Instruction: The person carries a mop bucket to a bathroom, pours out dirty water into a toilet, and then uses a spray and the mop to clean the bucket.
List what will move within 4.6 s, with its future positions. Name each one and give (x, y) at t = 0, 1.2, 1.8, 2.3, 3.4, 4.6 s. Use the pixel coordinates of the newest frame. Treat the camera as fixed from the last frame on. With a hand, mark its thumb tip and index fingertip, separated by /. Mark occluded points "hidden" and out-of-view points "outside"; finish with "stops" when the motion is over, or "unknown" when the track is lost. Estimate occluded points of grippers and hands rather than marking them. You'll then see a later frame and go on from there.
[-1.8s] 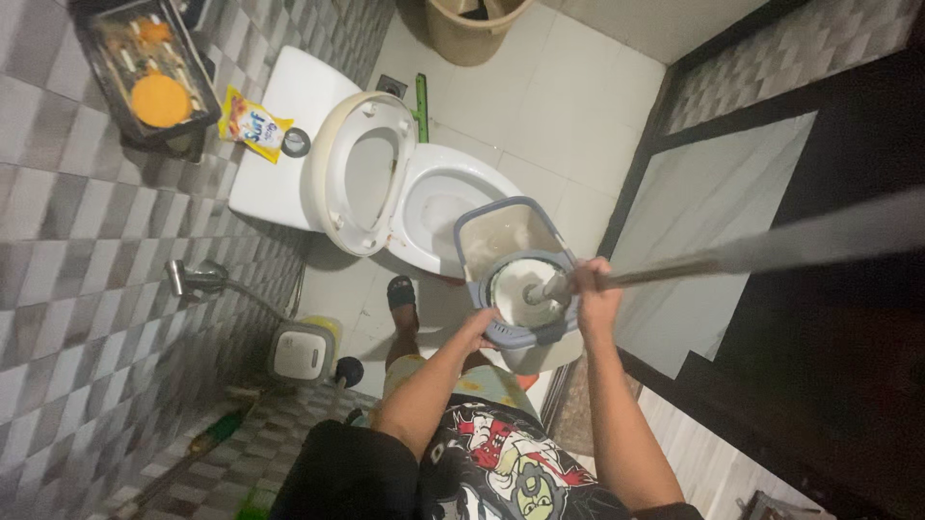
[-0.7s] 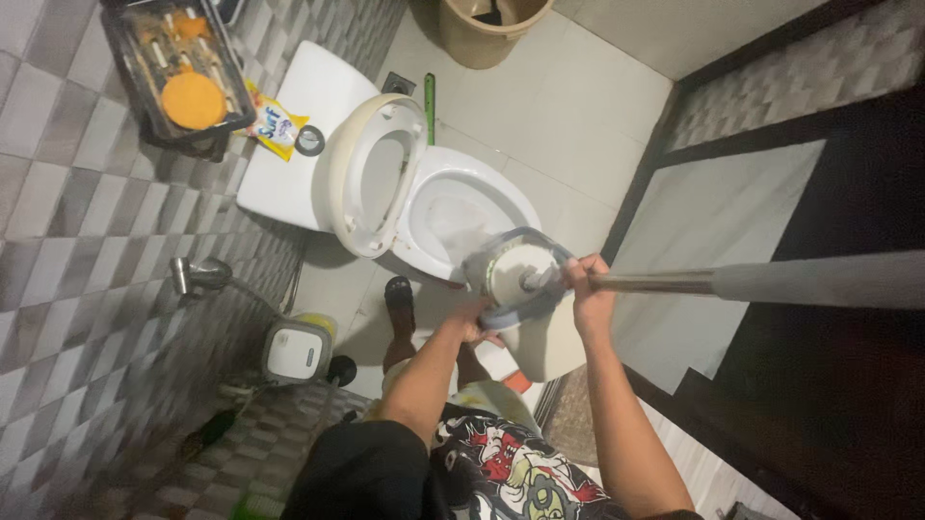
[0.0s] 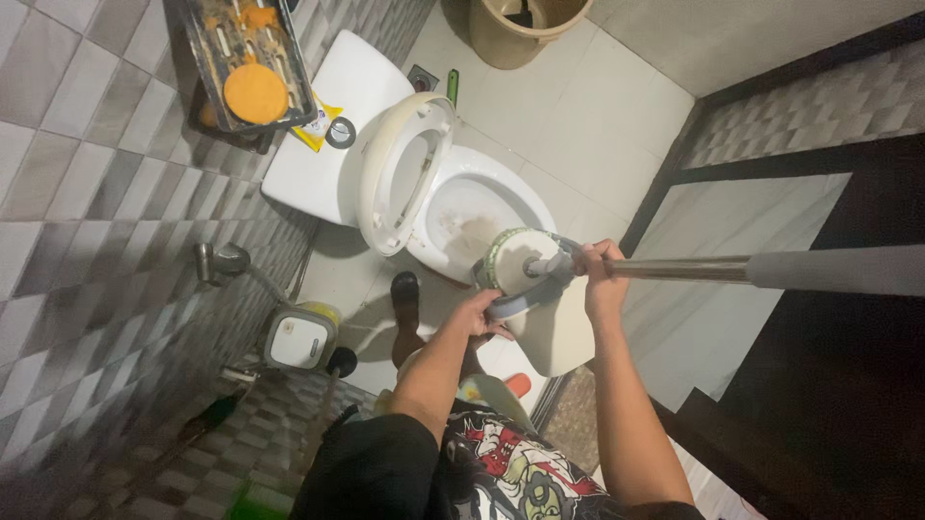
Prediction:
gray and beige spin mop bucket: (542, 299) (551, 275) (526, 238) (511, 237) (517, 248) (516, 249)
long-handled spin mop: (672, 269) (710, 325) (659, 379) (665, 364) (811, 436) (643, 298)
left hand: (506, 287)/(511, 302) (535, 306)/(518, 314) (487, 279)/(477, 271) (469, 280)/(446, 260) (473, 310)/(467, 289) (452, 311)/(445, 295)
right hand: (588, 247)/(588, 263) (631, 290)/(626, 302) (600, 321)/(595, 328) (586, 304)/(583, 317) (718, 387)/(710, 410) (577, 290)/(582, 306)

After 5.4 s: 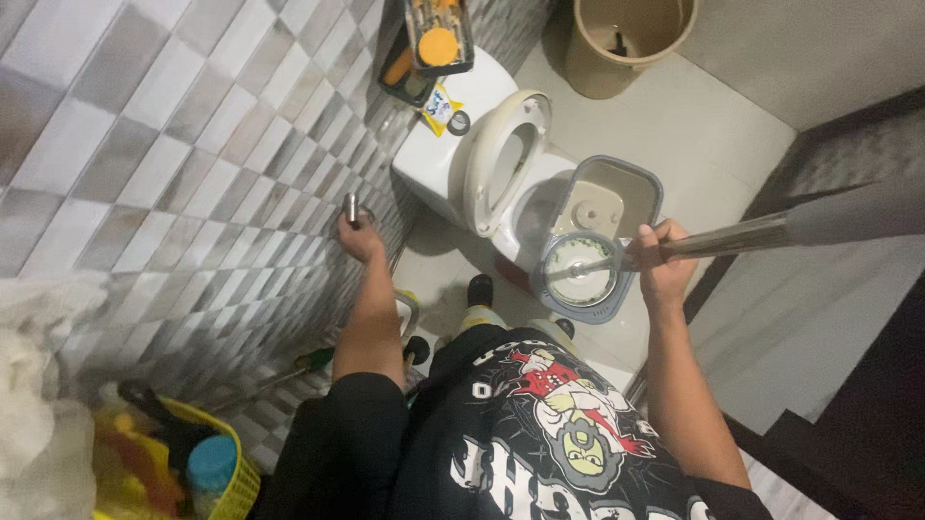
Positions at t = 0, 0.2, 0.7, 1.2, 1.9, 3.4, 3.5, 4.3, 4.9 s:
long-handled spin mop: (715, 243) (733, 246) (795, 307) (771, 312) (713, 322) (761, 336) (753, 331) (770, 338) (681, 322)
chrome bidet sprayer: (351, 209) (354, 199) (550, 267) (573, 279) (563, 281) (563, 289) (565, 287) (563, 295) (563, 296)
left hand: (363, 207)/(339, 205) (360, 204)/(343, 201) (547, 278)/(543, 252) (567, 287)/(562, 277) (558, 289)/(553, 276) (558, 297)/(554, 284) (557, 296)/(553, 284) (557, 302)/(556, 290) (559, 303)/(556, 289)
right hand: (644, 228)/(647, 247) (656, 229)/(656, 249) (699, 265)/(696, 285) (688, 271)/(687, 290) (650, 283)/(648, 295) (694, 291)/(693, 296) (682, 290)/(681, 295) (697, 293)/(687, 302) (621, 287)/(612, 297)

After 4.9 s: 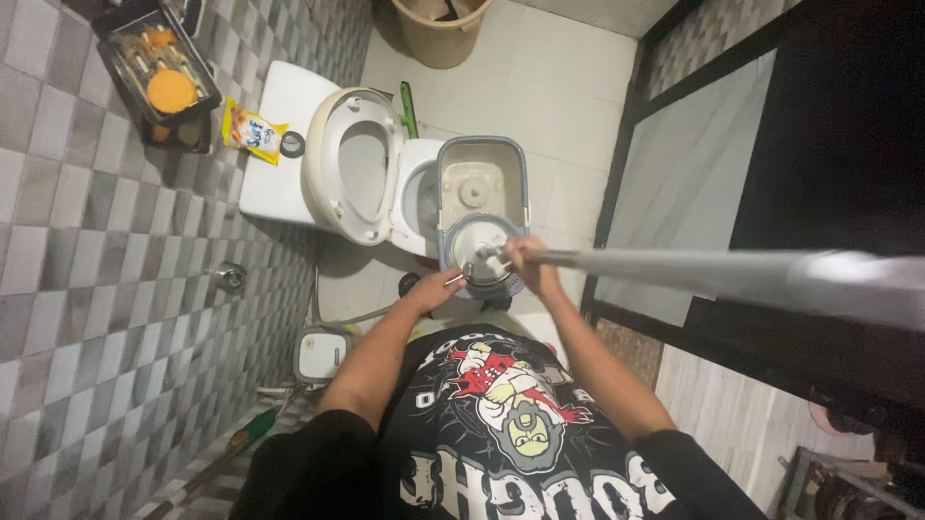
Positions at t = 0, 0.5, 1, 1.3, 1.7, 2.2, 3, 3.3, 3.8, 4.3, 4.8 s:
long-handled spin mop: (568, 260) (581, 278) (581, 276) (643, 313) (579, 291) (616, 270) (559, 273) (625, 287) (575, 290) (616, 288) (559, 277)
right hand: (506, 248)/(503, 260) (523, 255)/(533, 269) (527, 258)/(519, 260) (565, 275)/(555, 281) (522, 263)/(518, 276) (542, 252)/(531, 255) (511, 254)/(508, 260) (551, 263)/(540, 272) (518, 262)/(511, 257) (553, 263)/(540, 272) (503, 256)/(501, 255)

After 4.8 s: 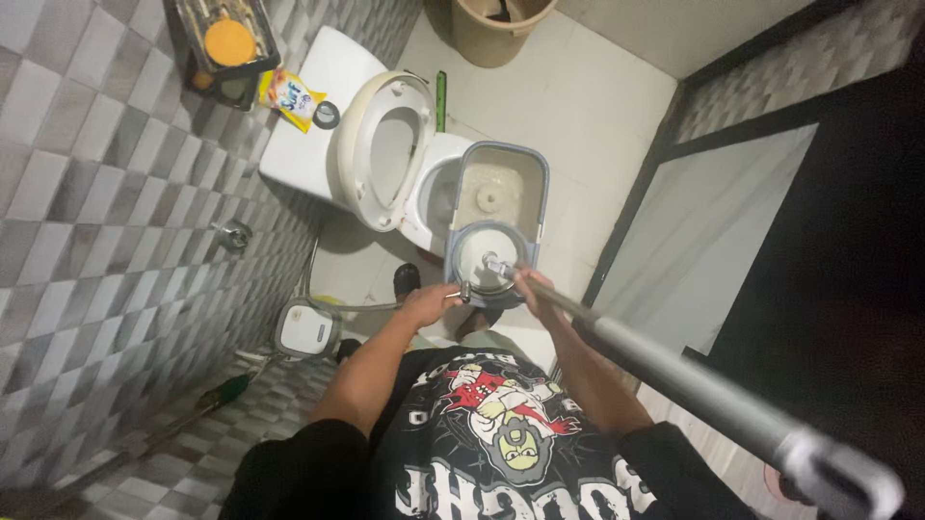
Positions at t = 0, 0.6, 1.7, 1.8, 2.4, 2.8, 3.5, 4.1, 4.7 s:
long-handled spin mop: (564, 303) (579, 273) (552, 257) (553, 262) (591, 281) (667, 299) (611, 267) (545, 263) (571, 262)
chrome bidet sprayer: (458, 293) (458, 295) (195, 260) (182, 255) (209, 229) stops
left hand: (460, 301)/(460, 290) (460, 299)/(461, 286) (243, 245)/(238, 251) (227, 238)/(223, 244) (241, 222)/(231, 226) (394, 229)/(387, 212) (540, 273)/(563, 249) (484, 290)/(483, 268) (503, 283)/(490, 261)
right hand: (513, 271)/(510, 269) (529, 259)/(523, 262) (506, 245)/(506, 249) (507, 248)/(504, 252) (538, 252)/(536, 254) (587, 267)/(584, 266) (585, 245)/(589, 248) (524, 252)/(526, 257) (574, 258)/(563, 253)

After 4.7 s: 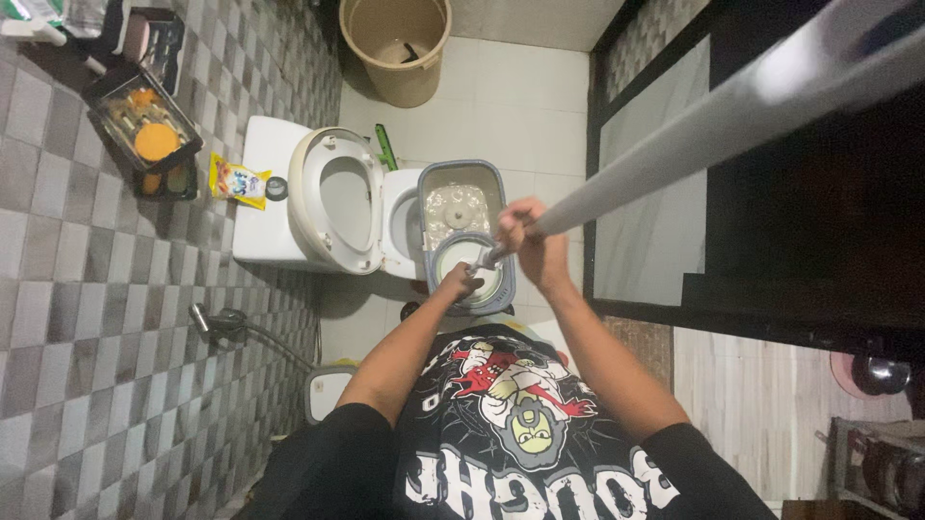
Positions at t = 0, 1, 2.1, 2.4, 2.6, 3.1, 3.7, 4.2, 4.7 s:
gray and beige spin mop bucket: (465, 234) (465, 234) (465, 234) (465, 234) (465, 234) (465, 234) (468, 234) (470, 236) (489, 243)
long-handled spin mop: (535, 230) (623, 229) (640, 252) (641, 283) (654, 290) stops
left hand: (490, 278)/(473, 264) (541, 221)/(558, 242) (566, 251)/(560, 250) (560, 265)/(558, 271) (554, 280)/(552, 277) (547, 285)/(543, 278) (462, 301)/(442, 294) (452, 287)/(425, 284) (463, 295)/(459, 299)
right hand: (520, 215)/(512, 217) (764, 230)/(717, 182) (649, 241)/(643, 239) (659, 265)/(662, 269) (682, 276)/(685, 287) (656, 281)/(680, 307) (517, 283)/(527, 276) (500, 280)/(506, 269) (514, 253)/(529, 252)

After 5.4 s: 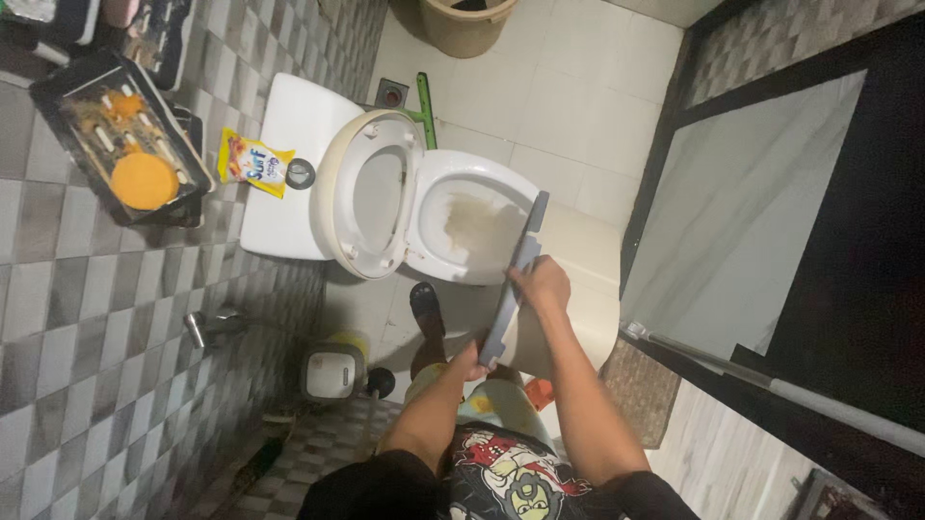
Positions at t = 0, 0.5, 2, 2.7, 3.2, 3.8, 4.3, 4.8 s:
gray and beige spin mop bucket: (556, 289) (566, 286) (541, 228) stops
chrome bidet sprayer: (197, 329) (197, 329) (197, 329) (197, 329) (268, 325) (528, 289) stops
left hand: (485, 312)/(512, 318) (493, 319)/(509, 328) (481, 272)/(462, 253) (266, 326)/(224, 350) (287, 316)/(269, 317) (531, 290)/(527, 267) (520, 286)/(516, 265) (518, 292)/(513, 277)
right hand: (507, 270)/(532, 276) (498, 277)/(530, 277) (566, 324)/(565, 318) (441, 290)/(441, 281) (451, 293)/(453, 280) (518, 337)/(521, 331) (579, 317)/(592, 314) (727, 341)/(746, 361)

